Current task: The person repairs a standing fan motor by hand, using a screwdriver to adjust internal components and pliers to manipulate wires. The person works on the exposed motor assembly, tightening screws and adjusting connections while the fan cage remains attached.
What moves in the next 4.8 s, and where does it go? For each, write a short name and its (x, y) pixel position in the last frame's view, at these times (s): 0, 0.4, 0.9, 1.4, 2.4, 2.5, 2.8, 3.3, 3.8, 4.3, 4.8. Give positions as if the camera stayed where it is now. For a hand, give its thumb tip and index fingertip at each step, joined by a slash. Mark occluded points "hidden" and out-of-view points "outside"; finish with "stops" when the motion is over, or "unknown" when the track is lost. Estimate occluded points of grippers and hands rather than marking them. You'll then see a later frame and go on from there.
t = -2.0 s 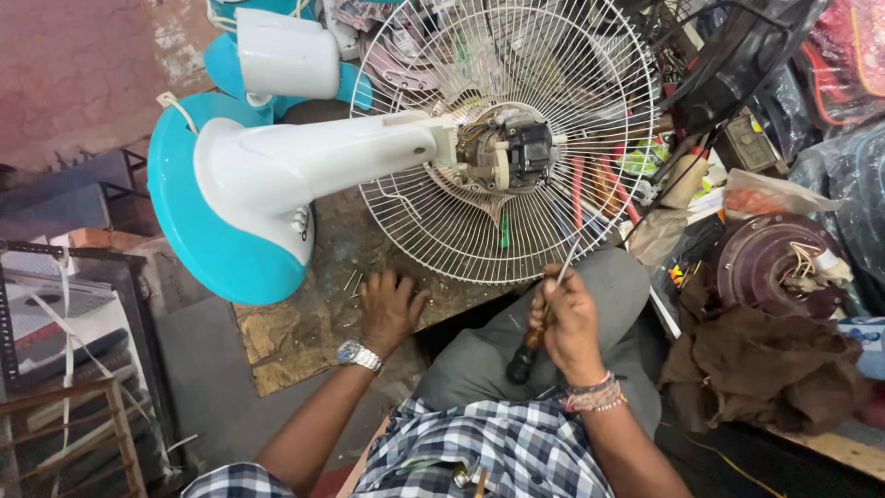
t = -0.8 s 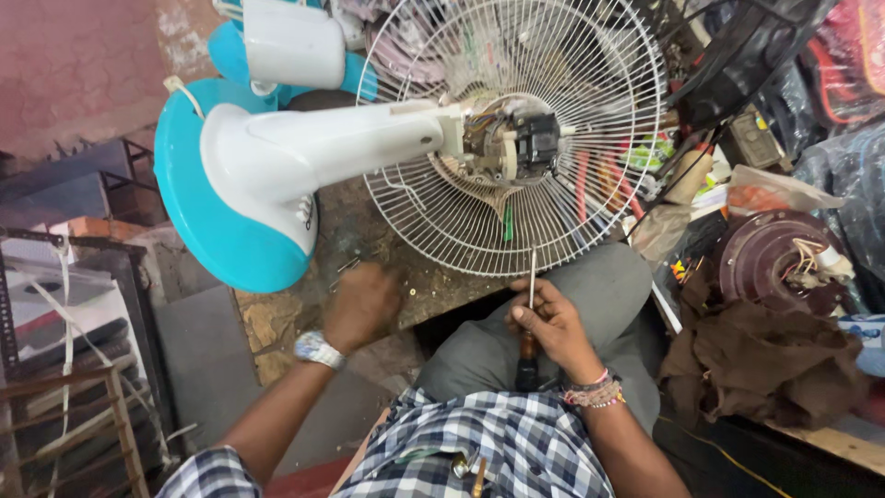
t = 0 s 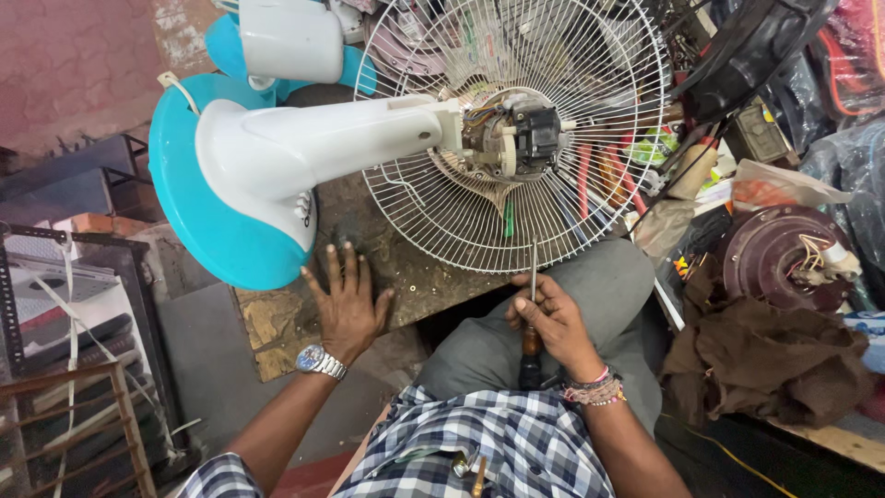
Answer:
left hand: (390, 289)/(360, 257) (411, 291)/(410, 280) (409, 286)/(406, 281) (357, 268)/(358, 263) (496, 165)/(487, 146) (495, 166)/(487, 145) (493, 162)/(485, 146) (483, 196)/(468, 189) (473, 176)/(458, 140) (523, 185)/(525, 98) (529, 177)/(519, 108)
right hand: (521, 300)/(514, 279) (522, 302)/(516, 280) (520, 302)/(515, 281) (518, 306)/(513, 281) (515, 321)/(510, 302) stops

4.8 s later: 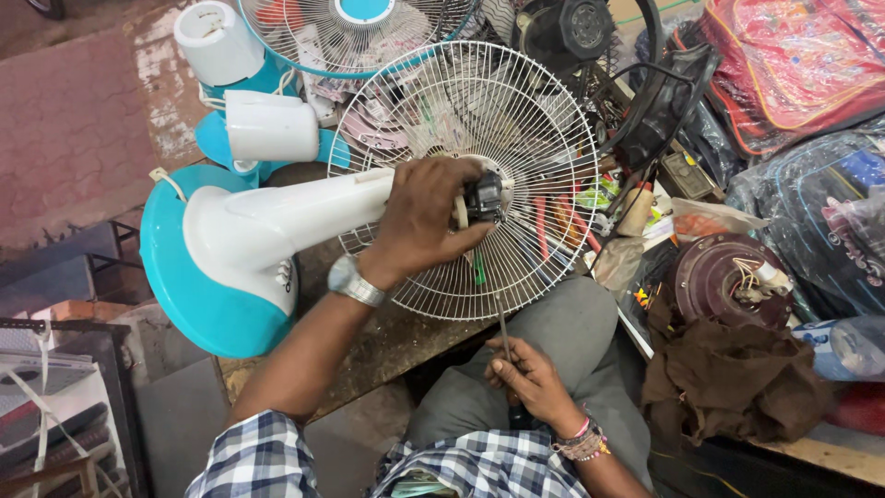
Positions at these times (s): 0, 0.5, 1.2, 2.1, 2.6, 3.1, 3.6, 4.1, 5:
screwdriver with brown and black handle: (512, 373) (512, 373) (510, 373) (511, 373) (511, 373) (511, 372) (506, 371) (518, 388) (542, 423)
left hand: (491, 231)/(475, 173) (450, 183)/(454, 163) (442, 161)/(436, 169) (448, 183)/(446, 153) (442, 187)/(432, 177) (440, 185)/(430, 174) (447, 190)/(434, 176) (443, 185)/(437, 171) (442, 178)/(436, 169)
right hand: (498, 363)/(490, 345) (502, 361)/(492, 345) (502, 362)/(492, 345) (503, 361)/(492, 347) (502, 362)/(491, 346) (503, 362)/(493, 346) (496, 368)/(484, 355) (526, 452)/(510, 436) (600, 245)/(601, 236)

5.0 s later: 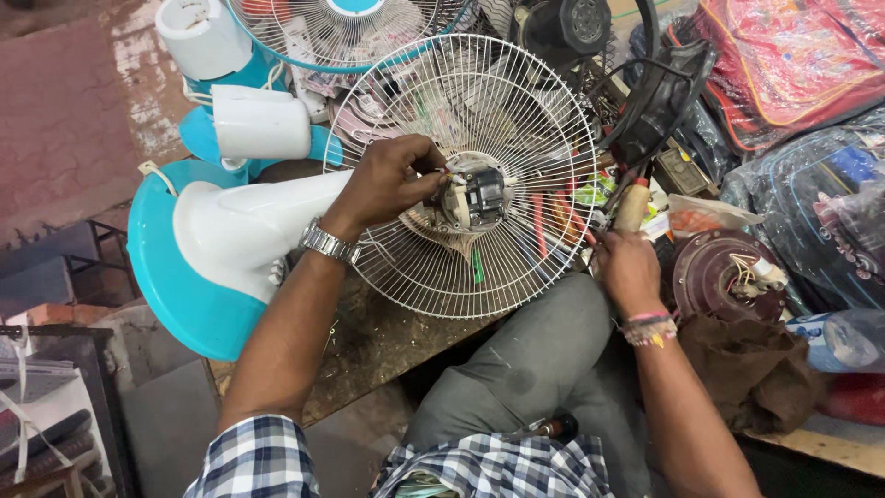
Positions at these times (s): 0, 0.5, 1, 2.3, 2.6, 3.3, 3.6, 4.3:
red-handled pliers: (556, 216) (556, 216) (556, 216) (564, 213) (586, 197) (569, 208) stops
amber-handled screwdriver: (564, 212) (564, 212) (564, 212) (564, 212) (564, 212) (564, 212) (589, 204) (617, 183)
right hand: (597, 245)/(598, 236) (583, 251)/(592, 242) (580, 250)/(589, 238) (604, 235)/(613, 224) (644, 216)/(658, 206) (586, 238)/(596, 228) (585, 237)/(599, 218) (604, 213)/(611, 210)

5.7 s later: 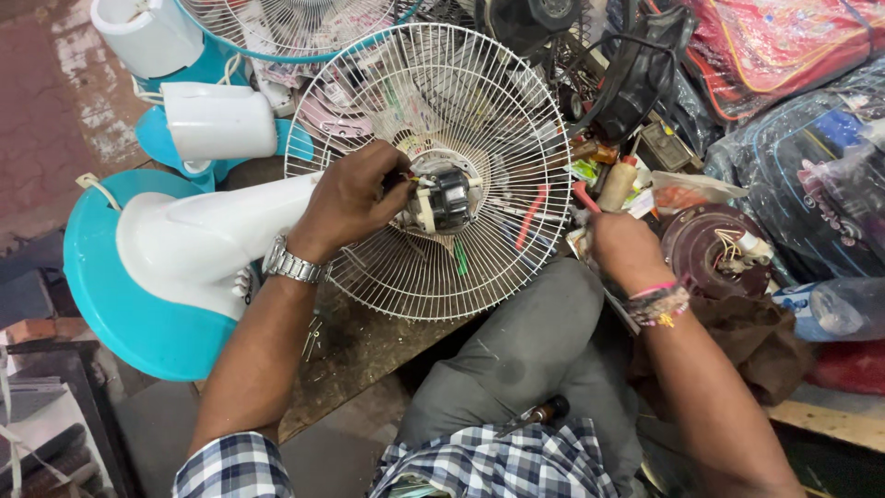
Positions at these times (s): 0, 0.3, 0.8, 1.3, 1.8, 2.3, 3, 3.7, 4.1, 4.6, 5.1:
white and turquoise table fan with wire cage: (321, 196) (323, 199) (326, 200) (326, 199) (325, 200) (327, 200) (333, 209) (337, 217) (337, 218) (323, 213) (322, 209)
red-handled pliers: (559, 194) (559, 197) (576, 198) (578, 197) (581, 183) (576, 189) (603, 159) (596, 134) (595, 130) (634, 174) (588, 266)
left hand: (408, 190)/(399, 172) (409, 192)/(400, 174) (409, 191)/(400, 173) (410, 190)/(401, 172) (409, 191)/(401, 175) (411, 192)/(404, 174) (414, 212)/(414, 192) (420, 216)/(417, 197) (420, 224)/(422, 201) (412, 203)/(403, 187) (403, 199)/(395, 184)
right hand: (602, 230)/(602, 225) (581, 194)/(583, 192) (608, 211)/(621, 203) (604, 210)/(619, 206) (603, 187)/(621, 181) (600, 206)/(608, 195) (628, 170)/(634, 162) (627, 135)/(631, 140) (619, 131)/(631, 133) (674, 179)/(691, 168) (671, 361)/(628, 336)

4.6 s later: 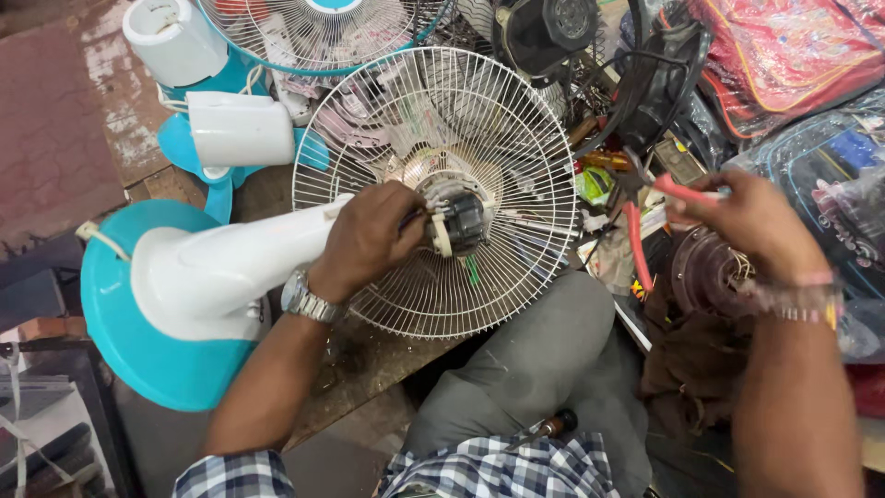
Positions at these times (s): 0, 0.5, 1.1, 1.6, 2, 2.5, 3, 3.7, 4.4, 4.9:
red-handled pliers: (647, 196) (602, 296) (463, 338) (481, 316) (454, 339) (426, 295) (414, 276) stops
left hand: (424, 222)/(416, 206) (415, 217)/(408, 202) (420, 203)/(418, 197) (423, 216)/(419, 206) (410, 219)/(408, 199) (404, 222)/(403, 207) (396, 214)/(391, 207) (397, 218)/(401, 205) (403, 198)/(434, 173) (413, 205)/(408, 192)
right hand: (687, 203)/(705, 193) (681, 399)/(638, 370) (565, 418)/(520, 406) (479, 382)/(470, 357) (458, 395)/(441, 373) (443, 354)/(411, 311) (413, 315)/(398, 297) (436, 298)/(397, 295) (435, 292)/(393, 282) (430, 296)/(392, 284)

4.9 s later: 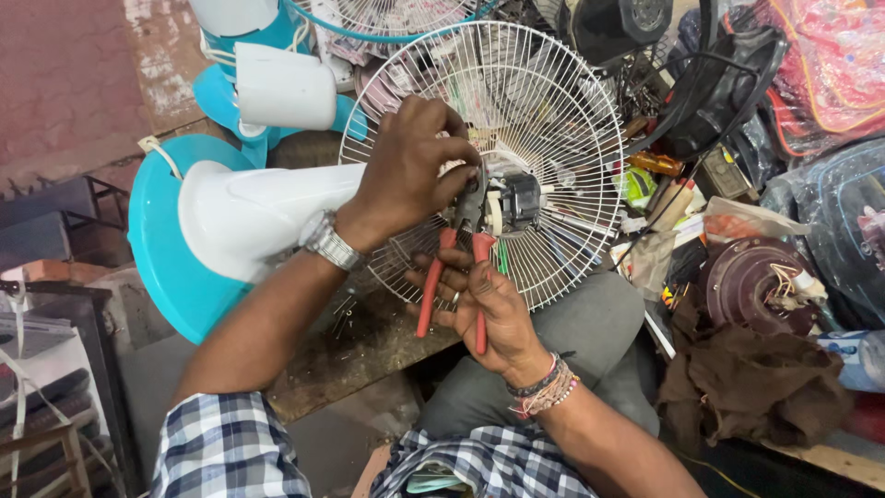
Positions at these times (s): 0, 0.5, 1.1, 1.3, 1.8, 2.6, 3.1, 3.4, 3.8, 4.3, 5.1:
red-handled pliers: (465, 241) (469, 240) (468, 241) (467, 242) (482, 249) (465, 243) (466, 244) (473, 247) (463, 277) (504, 317) (511, 294)
left hand: (472, 177)/(469, 162) (467, 182)/(465, 164) (449, 200)/(453, 187) (451, 204)/(452, 189) (453, 204)/(459, 188) (444, 202)/(450, 190) (444, 204)/(448, 199) (446, 204)/(449, 198) (465, 189)/(473, 176) (469, 193)/(467, 186) (482, 190)/(478, 178)
right hand: (481, 268)/(441, 254) (485, 266)/(444, 253) (488, 266)/(443, 253) (486, 267)/(447, 258) (515, 267)/(482, 294) (487, 269)/(443, 258) (480, 271)/(450, 258) (484, 266)/(457, 273) (467, 324)/(449, 282) (521, 359)/(490, 341) (535, 339)/(491, 314)

